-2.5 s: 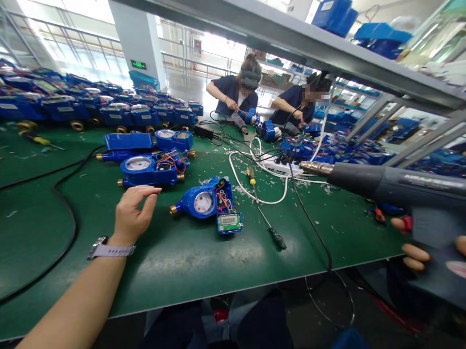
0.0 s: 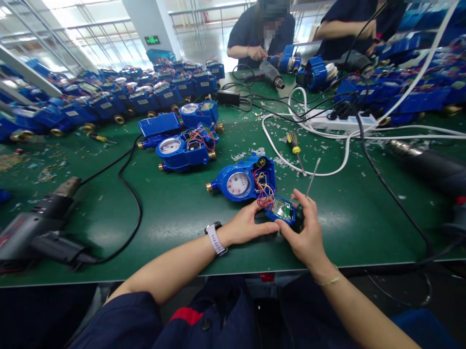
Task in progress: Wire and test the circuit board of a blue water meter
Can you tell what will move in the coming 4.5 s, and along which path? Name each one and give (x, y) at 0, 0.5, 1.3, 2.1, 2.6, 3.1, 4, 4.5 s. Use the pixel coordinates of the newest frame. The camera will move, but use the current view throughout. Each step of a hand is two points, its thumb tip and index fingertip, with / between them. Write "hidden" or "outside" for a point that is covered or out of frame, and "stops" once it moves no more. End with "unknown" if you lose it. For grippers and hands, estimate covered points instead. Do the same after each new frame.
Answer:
green-handled screwdriver: (306, 197) (304, 221) (299, 267) (295, 275) (289, 276) (290, 277) (288, 272) hidden
LCD circuit board in blue holder: (282, 210) (277, 235) (271, 237) (269, 241) (267, 243) stops
blue water meter body: (242, 181) (245, 194) stops
left hand: (281, 228)/(279, 199) (275, 264)/(285, 218) (272, 263)/(282, 224) (273, 273)/(284, 231) (263, 275)/(284, 224) (262, 275)/(277, 229) (272, 254)/(274, 227) (268, 259)/(273, 229)
right hand: (278, 217)/(293, 190) (279, 253)/(289, 218) (323, 291)/(301, 273) (332, 313)/(300, 279) (331, 315)/(296, 282) (335, 320)/(299, 285) (335, 311)/(290, 277) unknown

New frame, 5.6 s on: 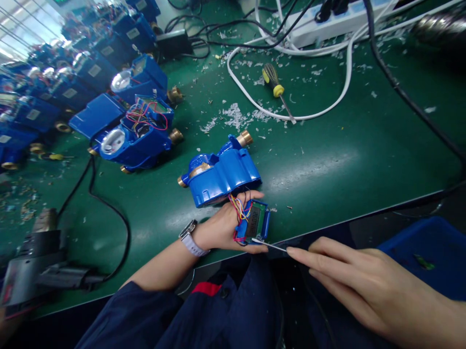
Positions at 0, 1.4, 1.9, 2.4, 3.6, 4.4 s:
green-handled screwdriver: (285, 250) (287, 260) (281, 256) hidden (290, 257) hidden
LCD circuit board in blue holder: (256, 221) (256, 226) (256, 225) (256, 226) (256, 231) (256, 237)
left hand: (261, 255)/(265, 200) (266, 266)/(268, 206) (267, 262)/(269, 209) (270, 243)/(271, 211) (260, 272)/(270, 202) (265, 272)/(274, 219)
right hand: (325, 263)/(287, 252) (325, 278)/(288, 266) (347, 283)/(287, 258) unknown

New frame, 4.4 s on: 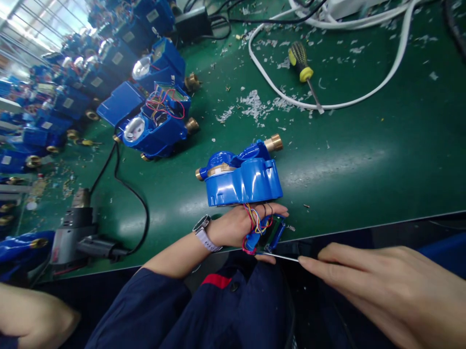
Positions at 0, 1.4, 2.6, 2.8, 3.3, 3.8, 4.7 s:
left hand: (275, 269)/(289, 217) (224, 236)/(272, 207) (227, 230)/(275, 207) (227, 228)/(276, 203) (236, 234)/(274, 204) (239, 226)/(270, 206) (242, 223)/(274, 207)

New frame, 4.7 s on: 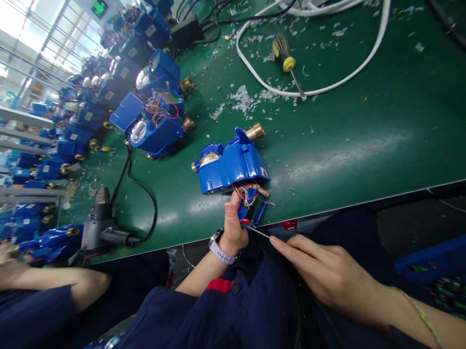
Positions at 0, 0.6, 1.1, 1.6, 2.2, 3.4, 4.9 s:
green-handled screwdriver: (268, 237) (262, 233) (259, 231) hidden hidden hidden hidden
LCD circuit board in blue holder: (255, 209) (247, 202) (244, 202) (262, 200) (263, 201) (261, 200) (260, 196)
left hand: (224, 202)/(256, 190) (211, 191)/(249, 180) (210, 189)/(244, 178) (244, 218)/(265, 182) (270, 237)/(274, 183) (275, 236)/(270, 182) (272, 232)/(266, 178)
right hand: (295, 255)/(265, 239) (282, 252)/(258, 237) (278, 246)/(257, 231) (285, 235)/(254, 215) (284, 236)/(255, 212) unknown

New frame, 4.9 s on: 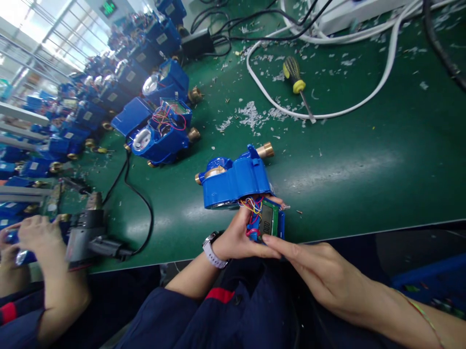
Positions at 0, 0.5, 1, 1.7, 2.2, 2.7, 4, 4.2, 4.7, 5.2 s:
LCD circuit board in blue holder: (269, 221) (269, 221) (267, 221) (266, 225) (267, 226) (261, 223) (273, 234) (271, 233) (268, 234) (274, 235)
left hand: (282, 264)/(276, 202) (283, 257)/(272, 202) (285, 263)/(272, 201) (279, 272)/(270, 202) (276, 273)/(269, 203) (263, 252)/(257, 198) (268, 260)/(252, 209) (267, 256)/(254, 211) (264, 251)/(255, 212) (263, 250)/(257, 212)
right hand: (293, 257)/(263, 236) (296, 255)/(263, 235) (295, 246)/(271, 221) (306, 261)/(264, 243) (307, 263)/(261, 242) (278, 250)/(245, 230) (330, 276)/(275, 257) (314, 267)/(271, 255) (291, 262)/(261, 252) (320, 270)/(274, 256)

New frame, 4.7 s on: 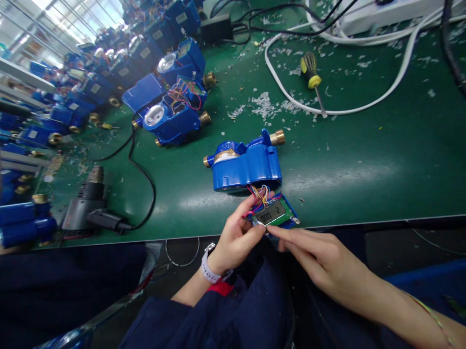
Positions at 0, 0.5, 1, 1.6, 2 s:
green-handled screwdriver: (265, 226) (273, 230) (265, 228) (264, 224) (308, 205)
right hand: (292, 240)/(264, 229) (318, 248)/(276, 233) (302, 244)/(267, 231) (288, 236)/(262, 230) (288, 223)/(290, 198)

